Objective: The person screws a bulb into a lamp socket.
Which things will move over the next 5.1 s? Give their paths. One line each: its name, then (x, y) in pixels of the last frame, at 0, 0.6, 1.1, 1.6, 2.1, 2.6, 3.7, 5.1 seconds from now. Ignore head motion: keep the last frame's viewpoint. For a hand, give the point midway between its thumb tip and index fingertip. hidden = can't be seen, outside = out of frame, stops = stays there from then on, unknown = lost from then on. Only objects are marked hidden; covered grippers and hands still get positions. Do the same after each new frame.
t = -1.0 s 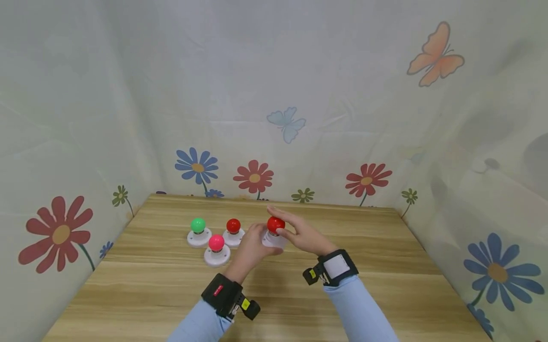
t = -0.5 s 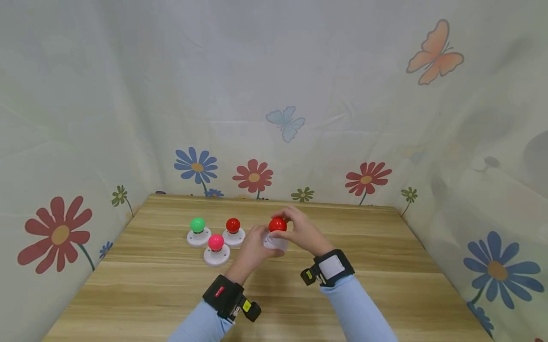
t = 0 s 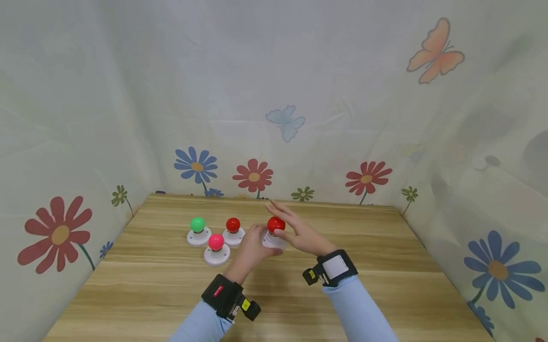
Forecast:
right hand: (274, 219) (276, 224) (274, 218) (274, 224) (275, 221) (275, 224) (276, 224) (300, 239)

